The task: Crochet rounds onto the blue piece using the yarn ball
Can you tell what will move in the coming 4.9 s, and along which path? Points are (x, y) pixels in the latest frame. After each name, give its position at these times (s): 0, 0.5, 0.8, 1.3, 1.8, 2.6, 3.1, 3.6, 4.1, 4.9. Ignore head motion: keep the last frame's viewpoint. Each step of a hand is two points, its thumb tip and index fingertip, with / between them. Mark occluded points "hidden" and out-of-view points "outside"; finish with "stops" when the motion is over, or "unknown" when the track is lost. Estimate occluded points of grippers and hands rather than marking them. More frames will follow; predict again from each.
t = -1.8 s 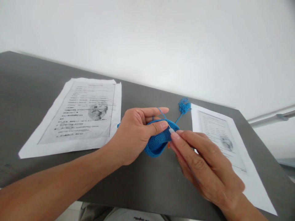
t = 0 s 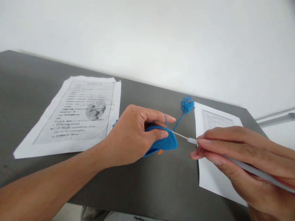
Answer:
blue crocheted piece with orange stitch marker: (164, 142) (164, 144) (163, 143) (167, 141) (163, 139) (165, 141) (162, 139) (160, 145) (159, 141) (159, 153)
grey-handled crochet hook: (233, 161) (223, 148) (218, 142) (204, 141) (197, 146) (202, 145) (190, 157) (201, 163) (187, 155) (211, 167)
left hand: (170, 133)/(178, 124) (170, 134)/(176, 134) (170, 133)/(176, 130) (172, 129)/(175, 126) (174, 129)/(172, 109) (172, 133)/(171, 100) (174, 126)/(169, 102) (187, 130)/(180, 103) (181, 121)/(172, 96) (185, 131)/(184, 106)

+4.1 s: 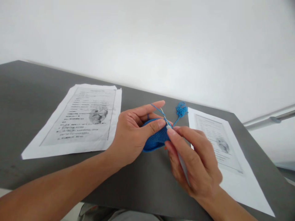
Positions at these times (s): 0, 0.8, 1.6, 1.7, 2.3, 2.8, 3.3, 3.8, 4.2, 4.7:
blue crocheted piece with orange stitch marker: (156, 139) (155, 147) (148, 144) (148, 144) (148, 145) (162, 147) (163, 150) (162, 151) (161, 149) (163, 142)
grey-handled crochet hook: (178, 149) (194, 155) (212, 157) (215, 156) (206, 145) (191, 137) (191, 135) (201, 141) (207, 144) (204, 147)
left hand: (172, 122)/(166, 102) (175, 128)/(174, 110) (165, 132)/(170, 122) (166, 133)/(170, 125) (166, 136)/(169, 128) (175, 136)/(174, 130) (175, 136)/(174, 126) (173, 136)/(170, 121) (170, 135)/(167, 121) (166, 129)/(165, 116)
right hand: (168, 143)/(163, 133) (178, 151)/(185, 137) (194, 153)/(185, 143) (194, 153)/(188, 143) (196, 145)/(192, 135) (182, 134)/(180, 127) (185, 133)/(182, 127) (190, 139)/(188, 132) (191, 142)/(190, 132) (186, 144)/(186, 131)

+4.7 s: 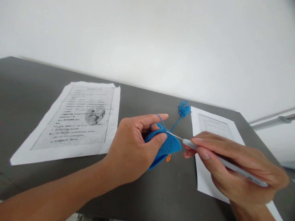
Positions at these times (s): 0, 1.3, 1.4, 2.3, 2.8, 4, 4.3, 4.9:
blue crocheted piece with orange stitch marker: (165, 147) (159, 151) (158, 151) (161, 143) (161, 142) (157, 142) (157, 144) (158, 146)
grey-handled crochet hook: (215, 157) (187, 160) (183, 156) (182, 152) (189, 162) (184, 155) (190, 157) (223, 168)
left hand: (168, 133)/(168, 117) (178, 129)/(171, 114) (179, 127)/(171, 115) (176, 133)/(172, 114) (173, 126)/(172, 111) (160, 129)/(169, 113) (163, 132)/(171, 132) (163, 137)/(172, 132)
right hand: (191, 150)/(194, 137) (178, 154)/(169, 144) (181, 159)/(168, 149) (180, 157)/(168, 144) (181, 154)/(171, 143) (199, 179)/(174, 165) (204, 174)/(182, 159) (198, 164)/(190, 153)

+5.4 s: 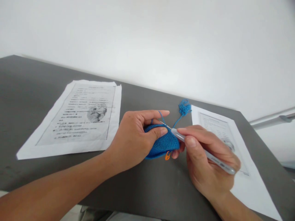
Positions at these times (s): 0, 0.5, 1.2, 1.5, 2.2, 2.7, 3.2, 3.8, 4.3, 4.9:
blue crocheted piece with orange stitch marker: (163, 143) (165, 142) (166, 144) (165, 144) (167, 144) (167, 147) (167, 148) (168, 148) (169, 147) (169, 145)
grey-handled crochet hook: (197, 149) (191, 133) (199, 134) (207, 149) (209, 149) (199, 134) (200, 134) (201, 133) (200, 134) (201, 137)
left hand: (167, 128)/(170, 113) (181, 132)/(174, 115) (184, 141)/(180, 135) (184, 141)/(179, 137) (186, 137)/(179, 129) (188, 146)/(178, 138) (186, 149)/(178, 140) (188, 143)/(183, 133) (184, 138)/(178, 115) (179, 136)/(171, 106)
right hand: (186, 137)/(182, 131) (196, 125)/(185, 124) (199, 123)/(188, 124) (186, 139)/(186, 131) (188, 144)/(191, 131) (201, 123)/(192, 124) (204, 124)/(193, 124) (204, 123)/(193, 124) (204, 125)/(192, 125) (203, 127)/(190, 128)

